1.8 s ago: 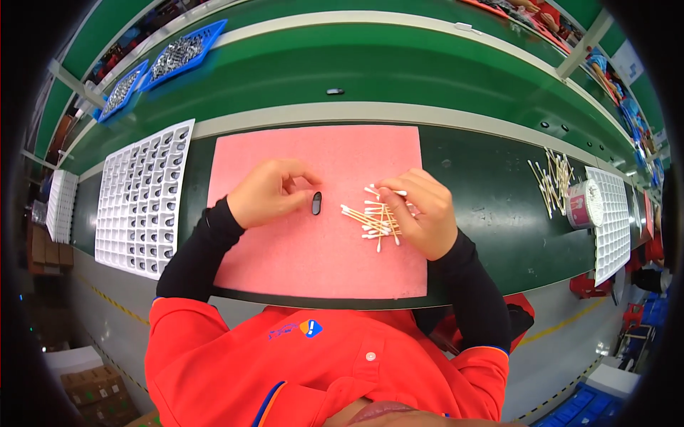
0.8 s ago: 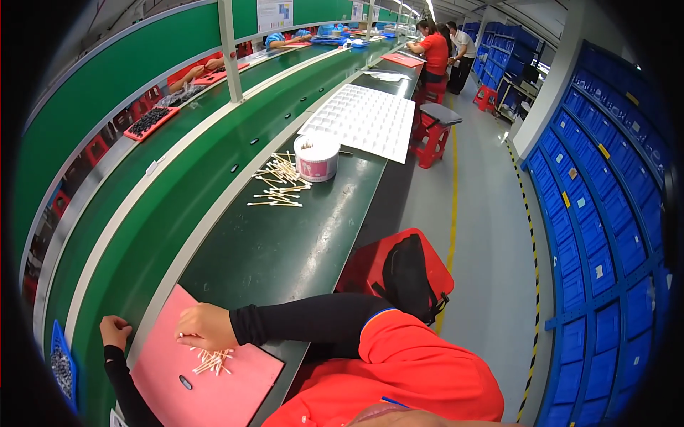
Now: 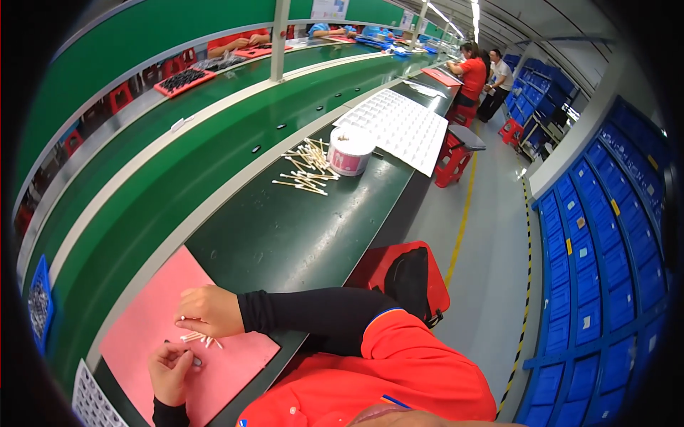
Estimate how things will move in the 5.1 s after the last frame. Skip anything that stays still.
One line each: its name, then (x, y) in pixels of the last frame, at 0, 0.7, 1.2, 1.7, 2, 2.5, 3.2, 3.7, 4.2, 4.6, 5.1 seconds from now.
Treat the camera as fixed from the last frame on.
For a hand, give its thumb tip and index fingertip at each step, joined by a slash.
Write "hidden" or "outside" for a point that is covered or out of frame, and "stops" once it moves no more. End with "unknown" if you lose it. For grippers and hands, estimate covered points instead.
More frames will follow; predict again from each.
cotton swab: (189, 319) (197, 335) (206, 344) (206, 346) (198, 322) (198, 327) (190, 316) (208, 206) (208, 208) (189, 269) (191, 343)
small dark oval plastic part: (197, 362) (178, 352) (177, 368) (177, 365) (181, 368) hidden hidden hidden hidden hidden hidden
small dark oval plastic part: (255, 149) (255, 149) (255, 149) (255, 149) (255, 149) (255, 149) (255, 149) (225, 191) (186, 261) (157, 338) (193, 363)
right hand: (184, 326)/(185, 322) (202, 340)/(190, 337) (204, 343)/(199, 346) (205, 348)/(202, 348) (196, 325)/(195, 328) (196, 329)/(195, 331) (190, 319)/(188, 317) (215, 206)/(207, 206) (206, 210)/(206, 212) (184, 276)/(186, 274) (193, 347)/(188, 347)

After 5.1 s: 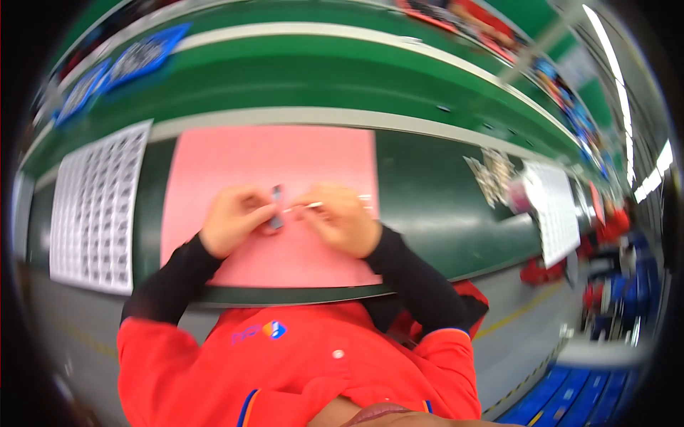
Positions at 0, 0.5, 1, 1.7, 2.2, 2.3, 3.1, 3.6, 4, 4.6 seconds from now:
cotton swab: (302, 207) (297, 231) (297, 234) (325, 201) (325, 188) (332, 182) (321, 203) (310, 225) (310, 229) (325, 198)
small dark oval plastic part: (277, 193) (277, 193) (277, 193) (277, 193) (277, 193) (277, 193) (288, 209) (290, 223) (290, 225) hidden
left hand: (272, 207)/(272, 211) (276, 212)/(276, 215) (277, 213)/(278, 215) (91, 204)/(91, 204) (107, 176)/(104, 177) (176, 162)/(174, 155) (289, 212)/(287, 203) (295, 209)/(292, 210) (296, 212)/(293, 212) (68, 239)/(67, 242)
right hand: (300, 211)/(295, 208) (293, 230)/(288, 229) (294, 233)/(289, 229) (316, 199)/(310, 199) (324, 188)/(318, 186) (329, 183)/(323, 181) (318, 205)/(311, 201) (307, 225)/(301, 221) (306, 229)/(301, 226) (321, 200)/(313, 196)

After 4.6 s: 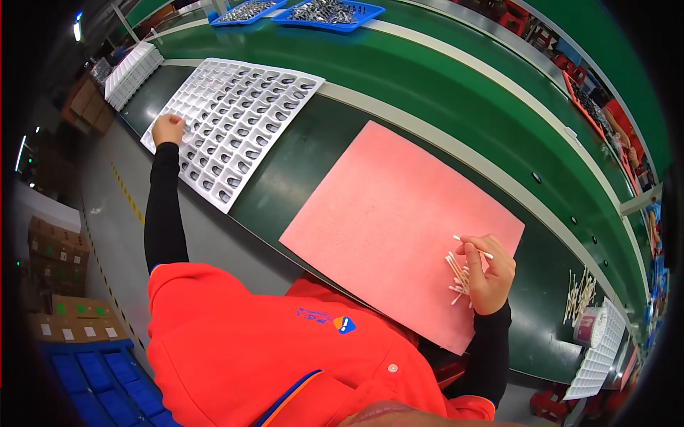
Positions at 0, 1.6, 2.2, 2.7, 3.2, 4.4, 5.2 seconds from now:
cotton swab: (473, 247) (482, 235) (446, 253) (444, 256) (478, 244) (515, 230) (518, 222)
small dark oval plastic part: (537, 177) (484, 245) (440, 234) (440, 232) (421, 214) hidden hidden
small dark oval plastic part: (574, 220) (574, 220) (574, 220) (574, 220) (574, 220) (574, 220) (536, 240)
left hand: (185, 119)/(182, 122) (444, 199)/(443, 199) (436, 228)/(433, 229) (438, 231)/(434, 232) (421, 200)/(417, 201) (500, 154)/(495, 145) (494, 152)/(494, 153)
right hand: (469, 246)/(466, 239) (475, 233)/(477, 229) (445, 255)/(443, 248) (441, 256)/(439, 248) (474, 245)/(471, 239) (511, 234)/(512, 225) (516, 220)/(514, 217)

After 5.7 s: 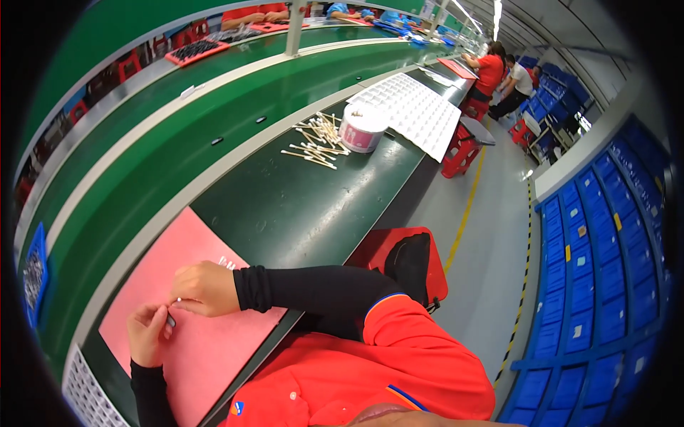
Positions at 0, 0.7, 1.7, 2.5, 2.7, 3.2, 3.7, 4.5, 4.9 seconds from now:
cotton swab: (180, 301) (194, 310) (199, 311) (190, 296) (192, 295) (180, 277) (179, 242) (181, 265) (188, 300)
small dark oval plastic part: (216, 141) (216, 141) (216, 141) (216, 141) (216, 141) (216, 141) hidden hidden (180, 314)
left hand: (162, 307)/(167, 308) (178, 305)/(184, 307) (181, 303)/(185, 303) unknown
right hand: (180, 307)/(177, 302) (195, 312)/(187, 313) (199, 310)/(192, 309) (190, 296)/(185, 297) (192, 297)/(188, 299) (182, 281)/(175, 279) (179, 245)/(175, 243) (178, 272)/(178, 268) (183, 308)/(185, 303)

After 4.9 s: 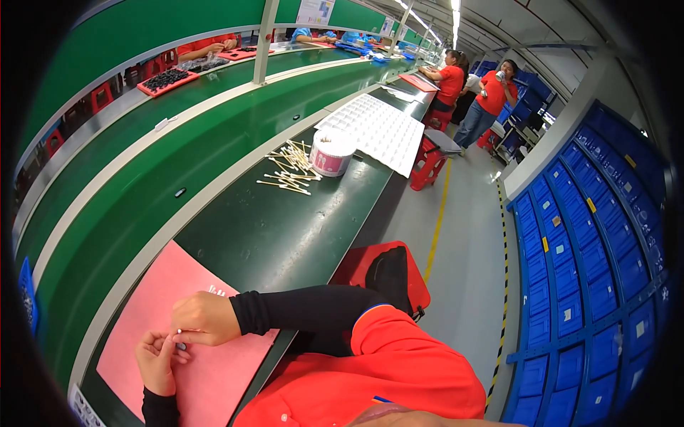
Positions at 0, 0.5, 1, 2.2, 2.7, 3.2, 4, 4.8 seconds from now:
cotton swab: (184, 332) (186, 340) (187, 342) (188, 343) (188, 345) (189, 345) (185, 350) (195, 336)
left hand: (170, 335)/(170, 336) (172, 338)/(172, 338) (172, 337)/(172, 339) (173, 338)/(173, 339) (173, 338)/(174, 340) (173, 337)/(173, 338) (172, 341)/(173, 344) (183, 333)/(186, 334)
right hand: (180, 341)/(182, 336) (187, 346)/(185, 340) (188, 347)/(187, 341) (189, 348)/(191, 341) (190, 350)/(194, 342) (190, 350)/(194, 342) (193, 351)/(190, 347) (196, 341)/(194, 342)

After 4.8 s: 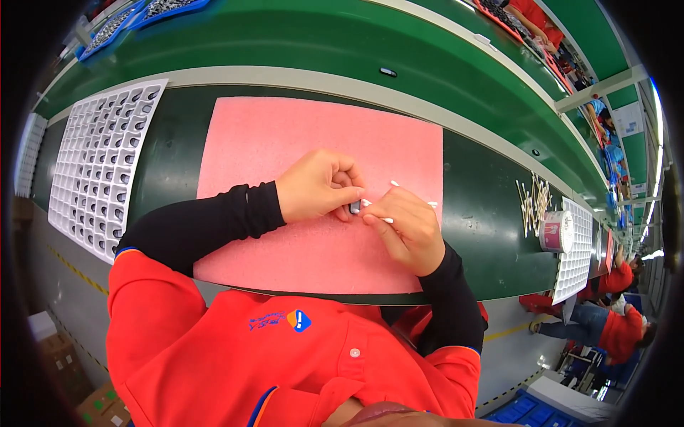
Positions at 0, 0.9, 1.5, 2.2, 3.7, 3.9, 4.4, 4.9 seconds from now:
cotton swab: (377, 211) (397, 198) (397, 196) (394, 168) (383, 204) (381, 207) (381, 204) (408, 194)
small dark oval plastic part: (388, 72) (388, 72) (388, 72) hidden (360, 203) (357, 204) (359, 205) (341, 174)
left hand: (363, 191)/(361, 193) (114, 107)/(113, 109) (53, 179)/(52, 186) (324, 57)/(329, 51) (363, 185)/(364, 191) (365, 189)/(365, 193) (368, 190)/(369, 194) (347, 163)/(346, 162)
right hand: (370, 215)/(370, 214) (394, 195)/(388, 196) (393, 195)/(389, 195) (388, 171)/(389, 167) (380, 209)/(374, 202) (377, 213)/(373, 209) (378, 209)/(376, 206) (408, 191)/(399, 191)

